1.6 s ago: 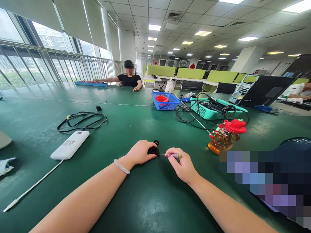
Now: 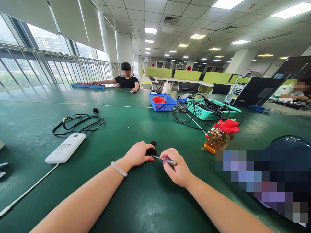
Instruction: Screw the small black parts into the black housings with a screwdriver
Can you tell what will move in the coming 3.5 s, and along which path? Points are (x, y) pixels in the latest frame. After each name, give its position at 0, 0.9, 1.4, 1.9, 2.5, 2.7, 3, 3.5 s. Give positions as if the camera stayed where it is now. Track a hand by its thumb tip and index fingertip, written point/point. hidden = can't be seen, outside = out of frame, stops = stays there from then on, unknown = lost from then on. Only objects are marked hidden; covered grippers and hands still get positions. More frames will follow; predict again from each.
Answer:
clear-handled screwdriver: (166, 160) (166, 154) (169, 157) (172, 150) (166, 150) (166, 150) (166, 150) (170, 147)
black housing: (151, 153) (152, 154) (153, 154) (150, 148) (148, 147) (147, 147) (145, 146) hidden
small black part with metal contacts: (154, 144) (154, 144) (154, 144) (154, 144) (154, 144) (154, 144) (154, 144) (152, 150)
left hand: (154, 160)/(154, 148) (156, 161)/(156, 150) (155, 160)/(156, 150) (153, 151)/(155, 143) (149, 147)/(151, 146) (156, 156)/(154, 151) (146, 149)/(147, 141) (154, 154)/(154, 148)
right hand: (165, 162)/(161, 162) (165, 153)/(164, 156) (167, 157)/(164, 159) (170, 151)/(167, 152) (166, 152)/(162, 149) (166, 152)/(162, 149) (165, 153)/(162, 151) (170, 147)/(168, 148)

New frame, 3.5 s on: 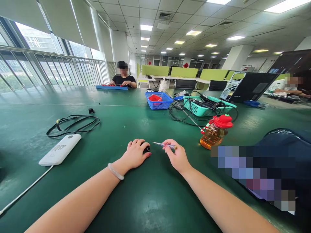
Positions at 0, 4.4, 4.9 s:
left hand: (150, 152)/(150, 146) (43, 189)/(53, 174) (44, 189)/(52, 174)

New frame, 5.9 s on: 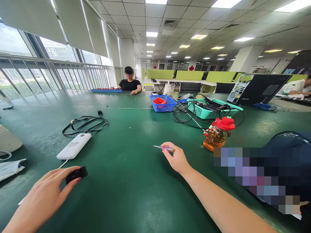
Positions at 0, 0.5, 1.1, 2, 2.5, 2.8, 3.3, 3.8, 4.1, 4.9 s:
clear-handled screwdriver: (164, 148) (162, 149) (158, 153) (155, 158) (155, 158) (155, 157) stops
black housing: (77, 174) (150, 144) (145, 143) stops
left hand: (77, 176)/(80, 168) (150, 147)/(151, 143) (147, 146)/(148, 138) (146, 146)/(149, 140) (147, 147)/(150, 140) stops
right hand: (163, 148)/(161, 149) (161, 151)/(158, 149) (158, 156)/(153, 154) (155, 160)/(152, 158) (155, 163)/(152, 161) (156, 161)/(153, 161) stops

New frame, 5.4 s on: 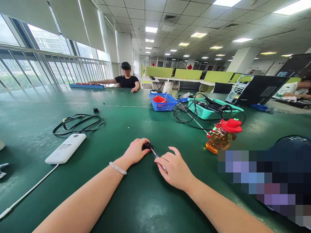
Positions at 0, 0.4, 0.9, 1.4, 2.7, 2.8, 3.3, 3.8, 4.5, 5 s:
clear-handled screwdriver: (158, 159) (159, 157) (168, 152) (170, 148) (168, 146) (169, 146) (165, 149) (167, 149) (172, 151) (166, 158)
black housing: (147, 146) (147, 145) (149, 150) (151, 153) (151, 154) (151, 154) (151, 154) (151, 155) (151, 152) (151, 152)
left hand: (149, 149)/(150, 144) (148, 149)/(150, 143) (150, 153)/(153, 147) (153, 158)/(155, 151) (153, 159)/(157, 151) (154, 159)/(157, 151) (153, 159)/(157, 151) (153, 158)/(157, 152) (153, 156)/(156, 147) (153, 157)/(156, 147)
right hand: (159, 162)/(156, 163) (159, 161)/(156, 162) (165, 150)/(162, 151) (172, 143)/(169, 145) (173, 143)/(169, 144) (173, 143)/(169, 144) (169, 145)/(164, 147) (170, 144)/(166, 146) (171, 148)/(167, 153) (163, 158)/(161, 159)

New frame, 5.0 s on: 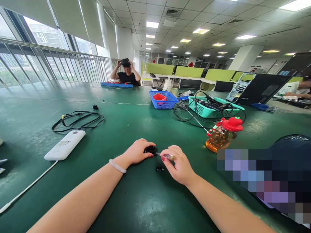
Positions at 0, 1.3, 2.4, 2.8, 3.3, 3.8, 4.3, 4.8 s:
clear-handled screwdriver: (166, 157) (161, 161) (163, 152) (163, 152) (170, 144) (167, 148) (164, 148) (174, 155)
black housing: (151, 150) (151, 150) (150, 150) (151, 150) (152, 151) (152, 151) (149, 148) (146, 143)
left hand: (153, 155)/(156, 145) (153, 156)/(155, 145) (153, 159)/(156, 145) (153, 157)/(156, 145) (153, 156)/(156, 145) (153, 155)/(156, 145) (154, 151)/(156, 142) (144, 143)/(149, 139)
right hand: (163, 156)/(161, 158) (159, 161)/(155, 159) (168, 153)/(163, 151) (165, 153)/(163, 148) (172, 145)/(172, 138) (171, 150)/(167, 144) (169, 150)/(164, 145) (177, 145)/(177, 136)

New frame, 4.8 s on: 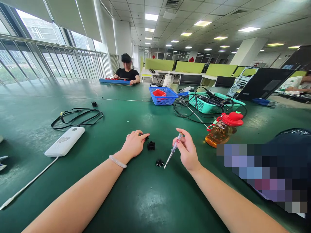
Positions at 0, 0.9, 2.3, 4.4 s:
clear-handled screwdriver: (173, 150) (177, 140) (171, 144) (168, 147)
black housing: (146, 138) (142, 143) (42, 174) (40, 175)
small black part with metal contacts: (160, 163) (159, 154) hidden hidden
black insert block: (151, 146) hidden (54, 175) (51, 180)
left hand: (143, 138)/(149, 134) (161, 156)/(161, 149) (42, 173)/(49, 167) (31, 182)/(45, 161)
right hand: (177, 139)/(176, 130) (183, 134)/(185, 128) (175, 138)/(176, 131) (172, 139)/(172, 132)

